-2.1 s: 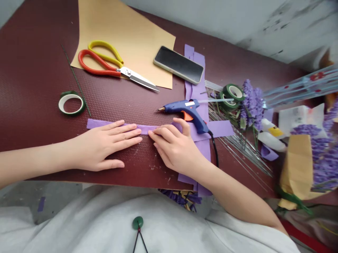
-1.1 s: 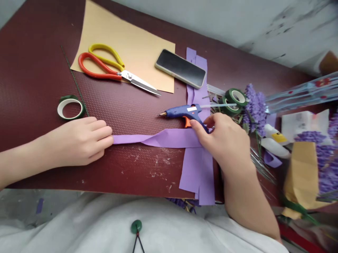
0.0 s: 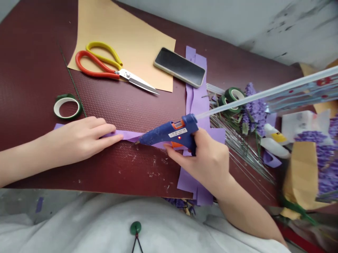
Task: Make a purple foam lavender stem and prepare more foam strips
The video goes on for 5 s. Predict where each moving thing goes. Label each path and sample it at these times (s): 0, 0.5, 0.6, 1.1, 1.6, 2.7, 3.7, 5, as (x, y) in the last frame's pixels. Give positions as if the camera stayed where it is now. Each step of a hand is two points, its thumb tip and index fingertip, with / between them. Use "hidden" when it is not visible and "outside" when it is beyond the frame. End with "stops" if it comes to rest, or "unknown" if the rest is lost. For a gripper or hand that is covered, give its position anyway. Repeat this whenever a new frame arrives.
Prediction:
blue hot glue gun: (175, 134) (168, 133) (166, 132) (166, 132) (168, 132) (175, 132) (179, 131) (184, 128)
left hand: (106, 138)/(120, 137) (114, 151)/(132, 135) (117, 156)/(133, 134) (119, 162)/(134, 134) (119, 164)/(135, 134) (119, 167)/(137, 137) (120, 170)/(138, 138) (128, 172)/(148, 135)
right hand: (170, 143)/(182, 134) (163, 142)/(175, 130) (161, 142)/(174, 130) (166, 142)/(169, 130) (170, 142)/(172, 139) (180, 143)/(183, 145) (184, 144)/(189, 146) (190, 143)/(191, 142)

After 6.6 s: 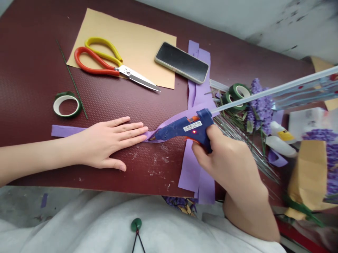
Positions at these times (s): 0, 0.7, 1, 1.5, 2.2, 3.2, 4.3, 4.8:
long folded purple foam strip: (140, 135) (141, 135) (142, 136) (143, 137) (126, 137) (113, 135) stops
left hand: (129, 170)/(150, 137) (130, 171)/(153, 138) (130, 171)/(152, 138) (126, 143)/(146, 136) (114, 140)/(135, 137) (121, 140)/(119, 141) (119, 138)/(140, 126) (122, 162)/(144, 133)
right hand: (197, 141)/(201, 141) (200, 142)/(205, 143) (202, 142)/(207, 144) (203, 140)/(207, 141) (195, 140)/(193, 130) (178, 139)/(191, 138) (188, 138)/(193, 136) (190, 138)/(195, 135)

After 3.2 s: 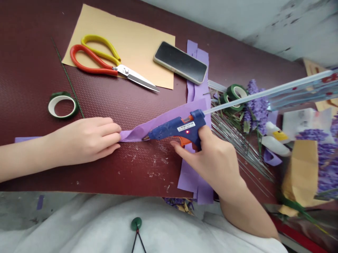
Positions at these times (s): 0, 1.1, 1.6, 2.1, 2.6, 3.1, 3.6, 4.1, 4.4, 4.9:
blue hot glue gun: (184, 126) (186, 123) (188, 122) (189, 121) (191, 122) (194, 121) (199, 120) (201, 120) (202, 119) (207, 125)
left hand: (120, 142)/(118, 143) (118, 140)/(139, 127) (121, 164)/(143, 135) (119, 170)/(143, 136) stops
right hand: (178, 140)/(191, 140) (187, 139)/(192, 137) (189, 139)/(194, 136) (190, 140)/(196, 137) (191, 139)/(197, 137) (196, 139)/(200, 137) (200, 139)/(205, 137) (202, 138)/(207, 134) (203, 137)/(209, 137) (213, 141)/(217, 136)

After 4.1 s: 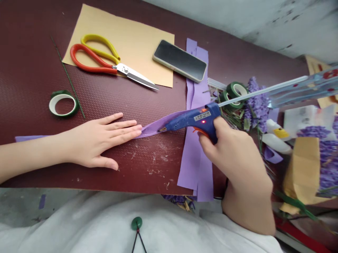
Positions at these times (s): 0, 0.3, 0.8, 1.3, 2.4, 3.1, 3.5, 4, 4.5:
blue hot glue gun: (201, 117) (202, 117) (206, 122) (250, 116) (188, 108) stops
long folded purple foam strip: (111, 134) (111, 134) (111, 135) (110, 135) (105, 134) (99, 136) (98, 135) (77, 138) (76, 138)
right hand: (202, 135)/(206, 132) (202, 134)/(208, 134) (212, 138)/(216, 134) (238, 142)/(244, 135) (158, 137)/(150, 122) (164, 148)/(152, 146) (165, 145)/(158, 139) (156, 139)/(151, 141) (155, 141)/(152, 144)

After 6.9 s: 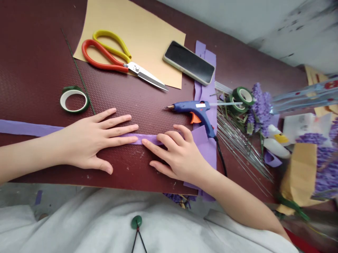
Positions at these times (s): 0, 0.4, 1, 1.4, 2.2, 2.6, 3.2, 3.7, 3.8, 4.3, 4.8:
long folded purple foam strip: (84, 134) (84, 135) (86, 136) (87, 136) (86, 135) (87, 134) (86, 135) (92, 135) stops
right hand: (151, 161)/(144, 142) (151, 161)/(144, 143) (152, 161)/(145, 142) (149, 161)/(141, 143) (161, 153)/(159, 149) (175, 143)/(166, 134) (177, 143)/(168, 137) (185, 146)/(172, 139) (185, 148)/(173, 141) (179, 152)/(165, 145) (161, 168)/(147, 162)

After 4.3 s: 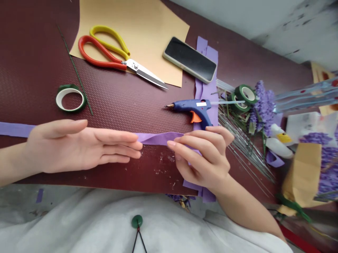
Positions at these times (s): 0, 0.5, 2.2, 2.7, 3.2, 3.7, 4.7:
blue hot glue gun: (198, 108) (198, 108) (198, 108) (198, 108) (229, 120) (178, 134) (173, 140)
long folded purple foam strip: (86, 135) (86, 135) (86, 135) (86, 135) (76, 132) (82, 134) (69, 135)
left hand: (103, 141)/(139, 137) (100, 135)/(146, 159) (110, 181)/(140, 159) (121, 148)/(141, 139) (110, 137)/(128, 137) (119, 163)/(142, 137) (118, 171)/(141, 136)
right hand: (178, 152)/(163, 146) (159, 169)/(145, 163) (231, 113)/(224, 131) (184, 120)/(202, 117) (203, 136)/(227, 126) (174, 146)/(186, 136) (172, 151)/(182, 148)

